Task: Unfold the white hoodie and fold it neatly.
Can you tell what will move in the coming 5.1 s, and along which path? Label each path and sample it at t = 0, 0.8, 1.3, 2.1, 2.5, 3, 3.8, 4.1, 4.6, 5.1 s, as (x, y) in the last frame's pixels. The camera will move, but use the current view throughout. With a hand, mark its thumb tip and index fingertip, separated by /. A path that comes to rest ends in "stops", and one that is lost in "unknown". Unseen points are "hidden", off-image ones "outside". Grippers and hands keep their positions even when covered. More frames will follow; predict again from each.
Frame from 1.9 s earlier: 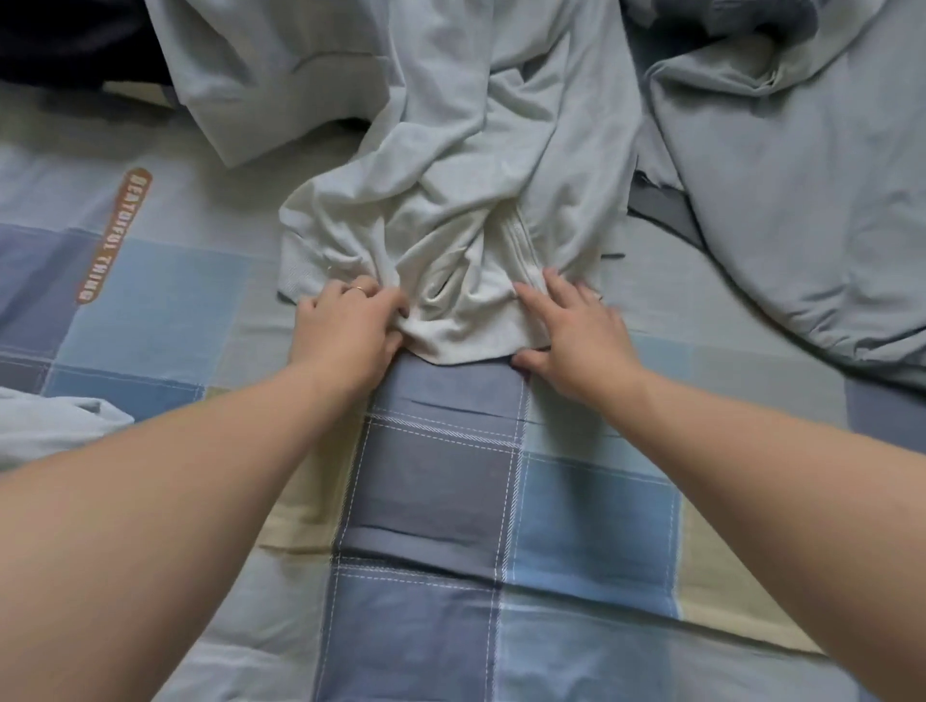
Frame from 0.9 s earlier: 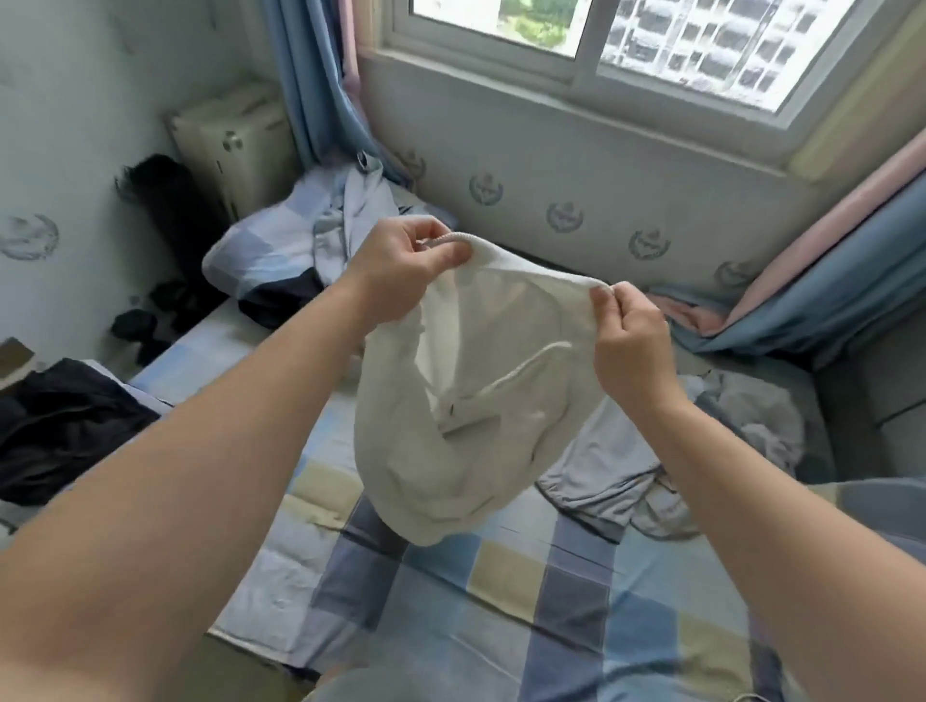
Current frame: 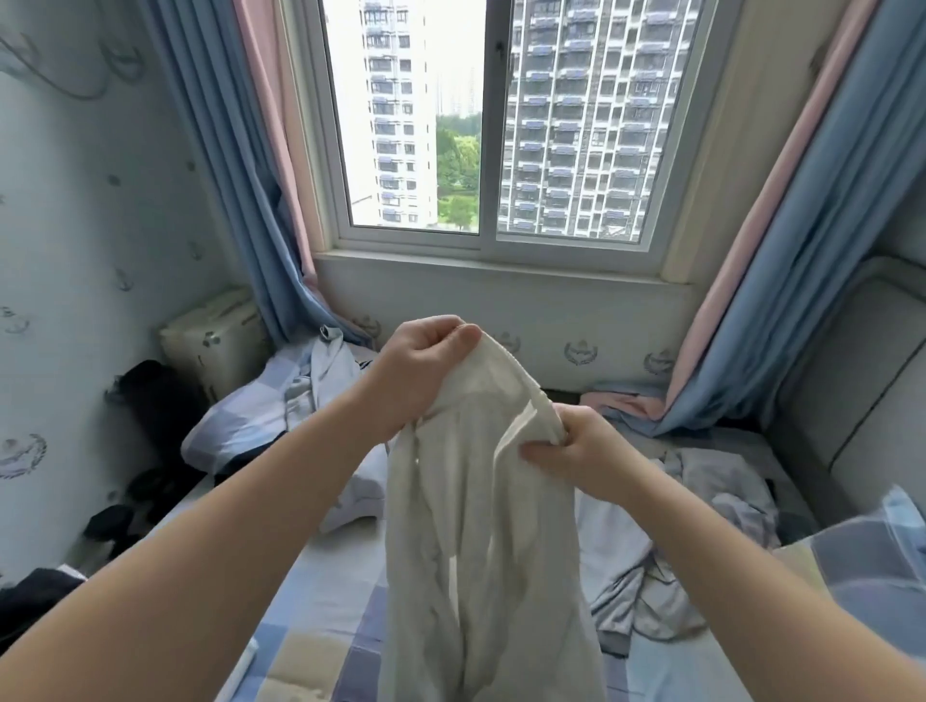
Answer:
white zip hoodie with blue lettering: (485, 550) (587, 550) (540, 592) (543, 674) outside (590, 680) (605, 680) outside outside (576, 684)
left hand: (477, 325)/(465, 362) (564, 420)/(553, 424) (482, 331)/(489, 365) (563, 442)/(569, 470) (637, 638)/(611, 581) (554, 585)/(549, 614) (617, 590)/(607, 578) (600, 611)/(606, 622) (537, 638)/(514, 627) (540, 467)/(550, 478)
right hand: (519, 452)/(532, 451) (586, 378)/(572, 382) (669, 559)/(663, 574) (642, 656)/(651, 674) (659, 613)/(634, 606) (718, 554)/(703, 547) (667, 606)/(656, 641) (720, 553)/(709, 579) outside (661, 689)/outside

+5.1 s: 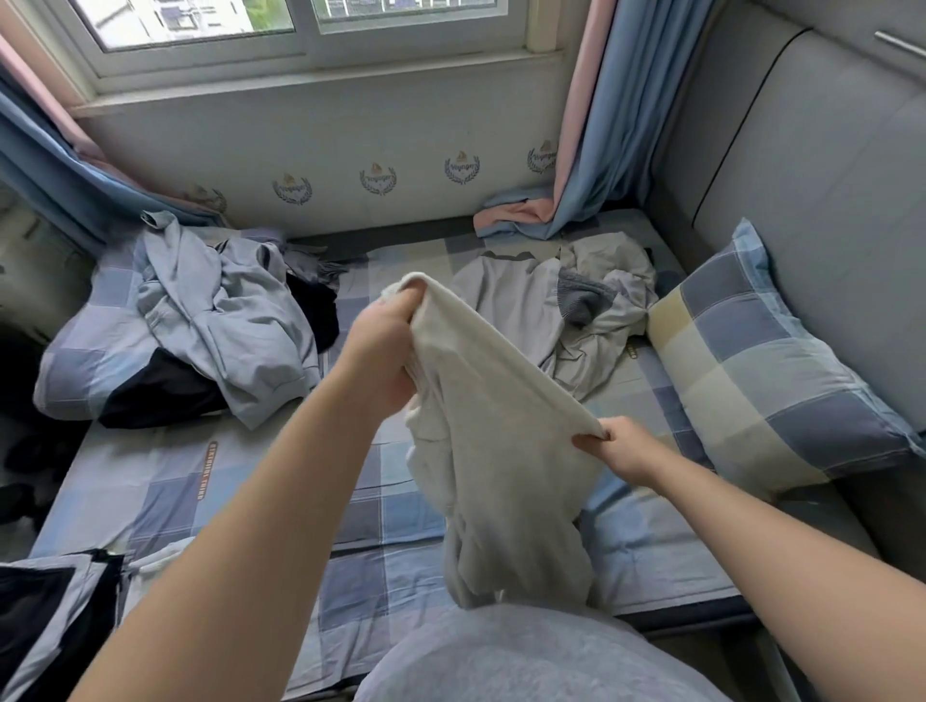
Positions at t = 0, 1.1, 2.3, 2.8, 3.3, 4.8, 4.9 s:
white zip hoodie with blue lettering: (499, 463) (477, 449) (513, 450) (515, 471) (505, 443) (498, 466) (506, 465)
left hand: (418, 286)/(433, 295) (460, 258)/(483, 284) (491, 289)/(489, 323) (507, 422)/(508, 375) (464, 312)/(470, 326) (411, 337)/(426, 350) (455, 346)/(454, 357)
right hand: (571, 438)/(576, 454) (499, 452)/(502, 435) (561, 427)/(572, 423) (503, 389)/(532, 386) (558, 488)/(546, 468) (563, 365)/(559, 383) (554, 348)/(546, 366)

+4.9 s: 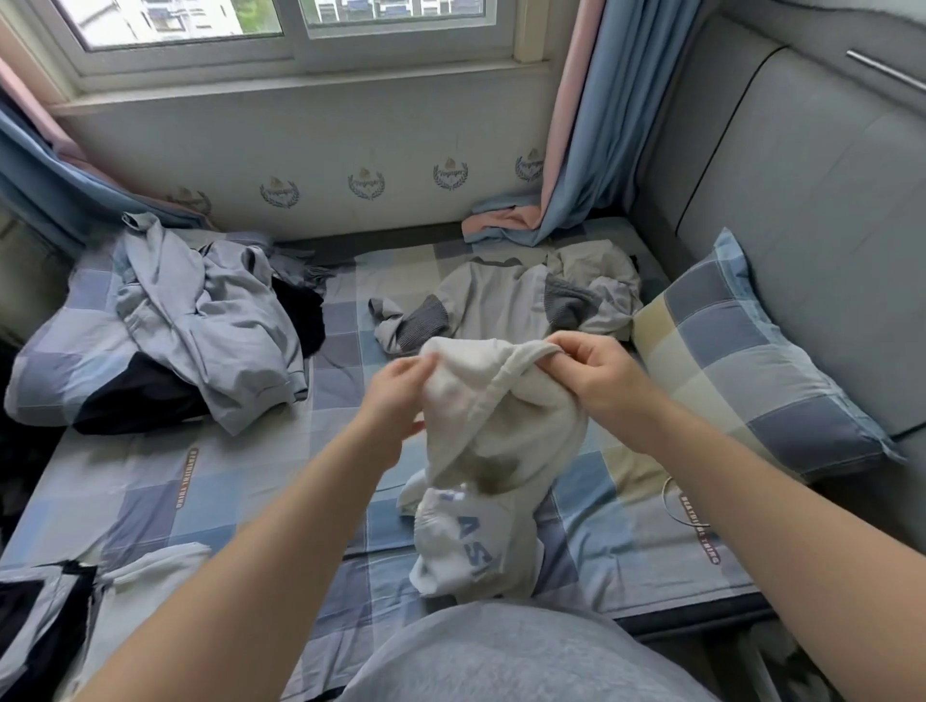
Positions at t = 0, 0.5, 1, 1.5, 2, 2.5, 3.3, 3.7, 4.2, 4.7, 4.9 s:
white zip hoodie with blue lettering: (489, 470) (508, 482) (417, 511) (313, 527) (226, 676) hidden (284, 360) (364, 415) (393, 445) (391, 463) (394, 463)
left hand: (439, 351)/(438, 362) (535, 435)/(506, 403) (356, 386)/(366, 403) (174, 365)/(172, 389) outside unknown
right hand: (537, 353)/(528, 372) (527, 322)/(514, 343) (445, 416)/(462, 414) (452, 456)/(440, 459) (412, 353)/(454, 382) unknown

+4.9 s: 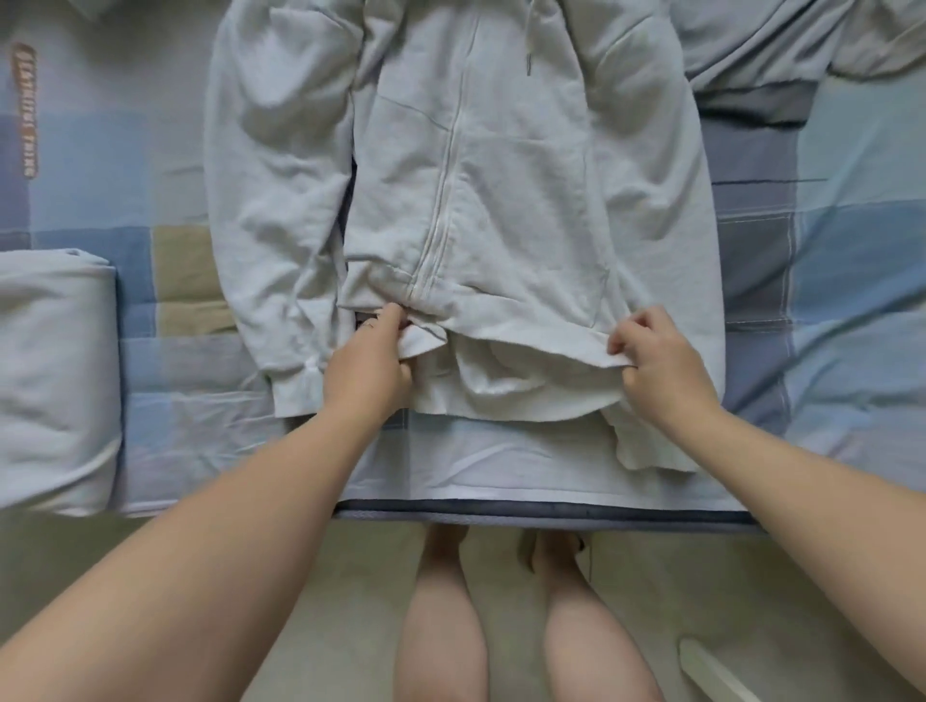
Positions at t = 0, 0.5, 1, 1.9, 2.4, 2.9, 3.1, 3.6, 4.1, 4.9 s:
white zip hoodie with blue lettering: (470, 145) (505, 165) (485, 186) (463, 220) (492, 226) (515, 222) (519, 220) (521, 199) (542, 200) (637, 183)
left hand: (387, 361)/(400, 329) (407, 426)/(388, 385) (295, 437)/(304, 431) (330, 480)/(321, 446) (546, 426)/(559, 390) (540, 409)/(563, 407) (570, 402)/(567, 386) (629, 390)/(668, 340) (647, 393)/(653, 353) (759, 343)/(750, 303)
right hand: (638, 367)/(615, 355) (646, 424)/(630, 369) (511, 394)/(474, 334) (490, 425)/(479, 404) (649, 405)/(712, 350) (718, 400)/(722, 412) (710, 425)/(720, 419) (780, 355)/(781, 380) (725, 361)/(708, 385) outside

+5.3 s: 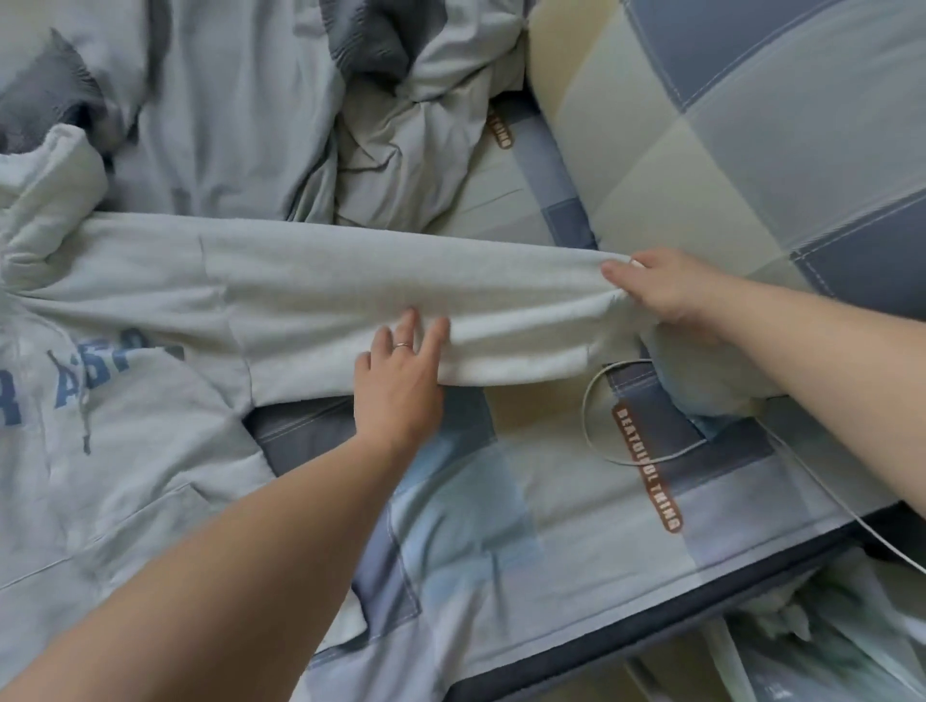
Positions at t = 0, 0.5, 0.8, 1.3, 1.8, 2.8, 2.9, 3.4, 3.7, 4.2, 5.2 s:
white zip hoodie with blue lettering: (94, 441) (160, 394) (80, 445) (22, 496) (38, 506) (17, 576) (13, 577) (32, 553) outside outside outside
left hand: (419, 383)/(438, 320) (485, 351)/(488, 318) (399, 421)/(403, 372) (300, 599)/(299, 516) (198, 673)/(214, 649) outside outside outside outside outside outside
right hand: (600, 263)/(614, 293) (570, 250)/(569, 185) (465, 331)/(468, 291) (374, 515)/(389, 468) (337, 603)/(328, 617) outside outside outside outside outside outside

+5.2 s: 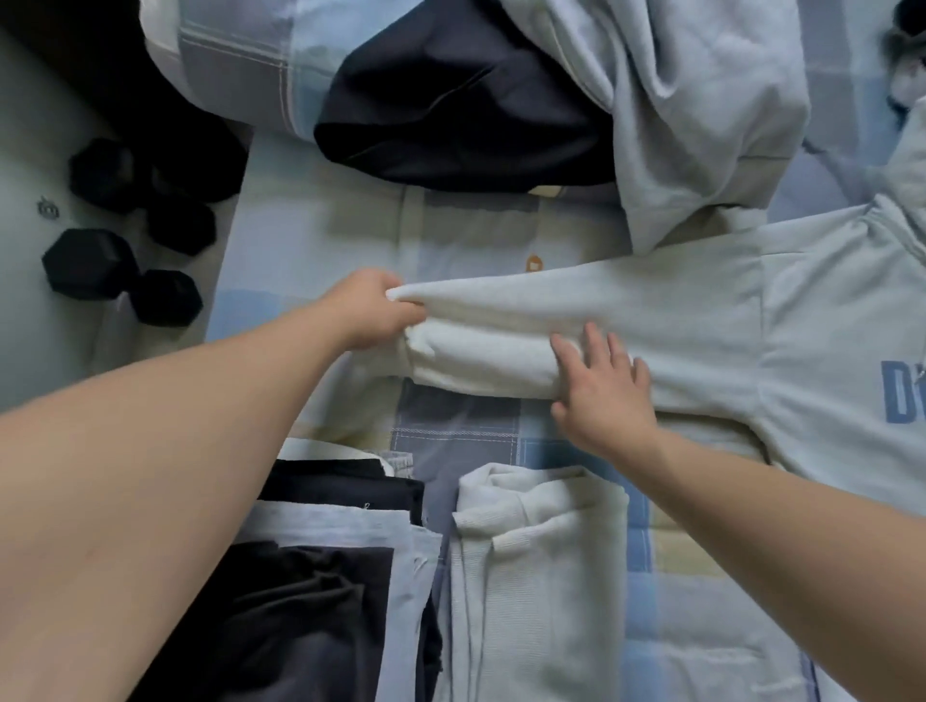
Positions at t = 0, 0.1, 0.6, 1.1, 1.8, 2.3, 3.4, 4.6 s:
white zip hoodie with blue lettering: (861, 391) (847, 381) (817, 378) outside outside outside outside outside
left hand: (423, 311)/(409, 319) (419, 305)/(395, 310) (438, 380)/(445, 332) (662, 484)/(672, 441) outside outside outside outside
right hand: (560, 401)/(558, 335) (559, 394)/(556, 326) (509, 387)/(533, 341) (793, 474)/(780, 438) outside outside outside outside

